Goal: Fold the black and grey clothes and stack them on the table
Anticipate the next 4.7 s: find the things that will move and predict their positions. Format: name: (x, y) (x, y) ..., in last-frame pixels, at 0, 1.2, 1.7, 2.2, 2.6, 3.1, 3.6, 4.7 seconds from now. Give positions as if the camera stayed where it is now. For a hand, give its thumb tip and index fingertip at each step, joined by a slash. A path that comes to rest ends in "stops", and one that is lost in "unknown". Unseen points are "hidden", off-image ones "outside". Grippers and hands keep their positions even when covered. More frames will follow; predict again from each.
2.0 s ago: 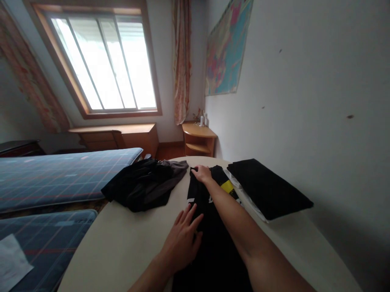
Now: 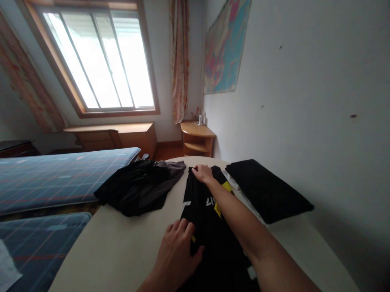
black T-shirt with yellow and white print: (211, 225) (215, 231) (215, 231) (215, 231) (215, 231) (217, 232) (221, 234) (217, 234)
left hand: (196, 244)/(195, 235) (191, 253)/(199, 252) (199, 251)/(207, 247) (199, 258)/(213, 262) (199, 262)/(210, 265) (213, 270)/(224, 264) (206, 271)/(222, 271) (202, 246)/(203, 225)
right hand: (193, 169)/(195, 170) (200, 175)/(197, 176) (200, 173)/(198, 170) (197, 176)/(197, 175) (199, 174)/(199, 171) (201, 175)/(198, 170) (207, 186)/(206, 185) (199, 187)/(204, 177)

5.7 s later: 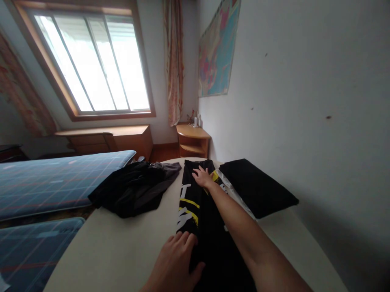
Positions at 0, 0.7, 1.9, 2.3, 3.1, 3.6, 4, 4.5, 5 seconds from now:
black T-shirt with yellow and white print: (208, 221) (212, 237) (215, 246) (215, 246) (214, 239) (214, 238) (213, 238) (214, 237) (216, 240)
left hand: (196, 264)/(197, 250) (183, 271)/(198, 275) (193, 278)/(210, 285) outside outside outside outside outside (207, 289)/(217, 249)
right hand: (194, 174)/(194, 170) (209, 221)/(202, 213) (205, 234)/(200, 235) (207, 236)/(201, 238) (204, 199)/(201, 194) (201, 186)/(202, 186) (201, 190)/(200, 184) (201, 197)/(199, 189) (205, 208)/(203, 193)

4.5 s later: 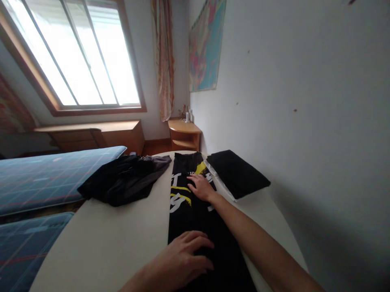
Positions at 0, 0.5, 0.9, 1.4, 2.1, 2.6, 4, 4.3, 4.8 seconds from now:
black T-shirt with yellow and white print: (199, 216) (200, 218) (201, 221) (199, 218) (196, 207) (194, 206) (200, 207) stops
left hand: (204, 270)/(214, 269) (190, 255)/(200, 224) (192, 263)/(207, 235) (186, 240)/(191, 212) (185, 244)/(191, 212) stops
right hand: (189, 184)/(187, 178) (191, 193)/(190, 181) (192, 218)/(190, 195) (189, 175)/(188, 173) (185, 162)/(184, 162) (179, 160)/(175, 161) (187, 165)/(191, 160) (196, 159)/(193, 160) (195, 160)/(192, 159)

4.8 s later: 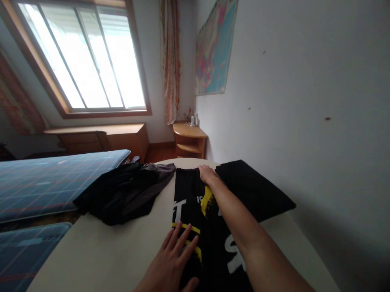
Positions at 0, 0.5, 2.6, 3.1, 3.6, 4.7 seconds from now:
black T-shirt with yellow and white print: (207, 227) (210, 239) (209, 267) (213, 276) outside (199, 243)
left hand: (190, 283)/(199, 238) (191, 281)/(199, 239) outside outside outside (178, 205)/(177, 195)
right hand: (202, 170)/(198, 169) (193, 199)/(192, 188) outside outside outside (216, 210)/(210, 199)

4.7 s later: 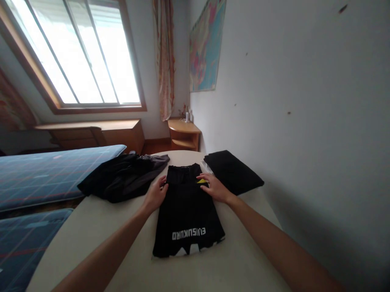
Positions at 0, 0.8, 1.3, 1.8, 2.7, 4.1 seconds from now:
black T-shirt with yellow and white print: (187, 213) (188, 235) (190, 247) (191, 247) (190, 242) (191, 238)
left hand: (170, 184)/(170, 178) outside (177, 236)/(180, 227) (176, 237)/(179, 225) (179, 185)/(184, 183) (181, 199)/(177, 186)
right hand: (201, 187)/(197, 180) outside (203, 235)/(203, 228) (207, 238)/(204, 234) (193, 186)/(193, 185) (188, 199)/(187, 186)

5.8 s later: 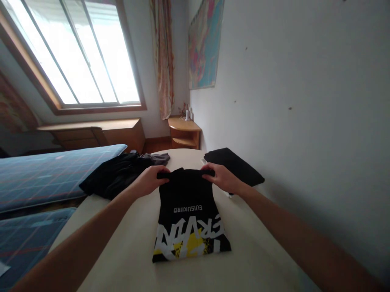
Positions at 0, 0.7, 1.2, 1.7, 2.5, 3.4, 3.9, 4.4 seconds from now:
black T-shirt with yellow and white print: (189, 217) (190, 229) (190, 235) (190, 234) (195, 240) (215, 186) (234, 167) (233, 170)
left hand: (168, 180)/(170, 175) (153, 253)/(169, 253) (181, 214)/(183, 203) (183, 220)/(181, 202) (171, 211)/(170, 199) (174, 212)/(171, 198) stops
right hand: (203, 176)/(200, 171) (224, 244)/(209, 236) (193, 219)/(190, 210) (185, 226)/(186, 204) (186, 213)/(192, 210) (211, 167)/(212, 167) (233, 149)/(235, 150) (226, 151)/(230, 148)

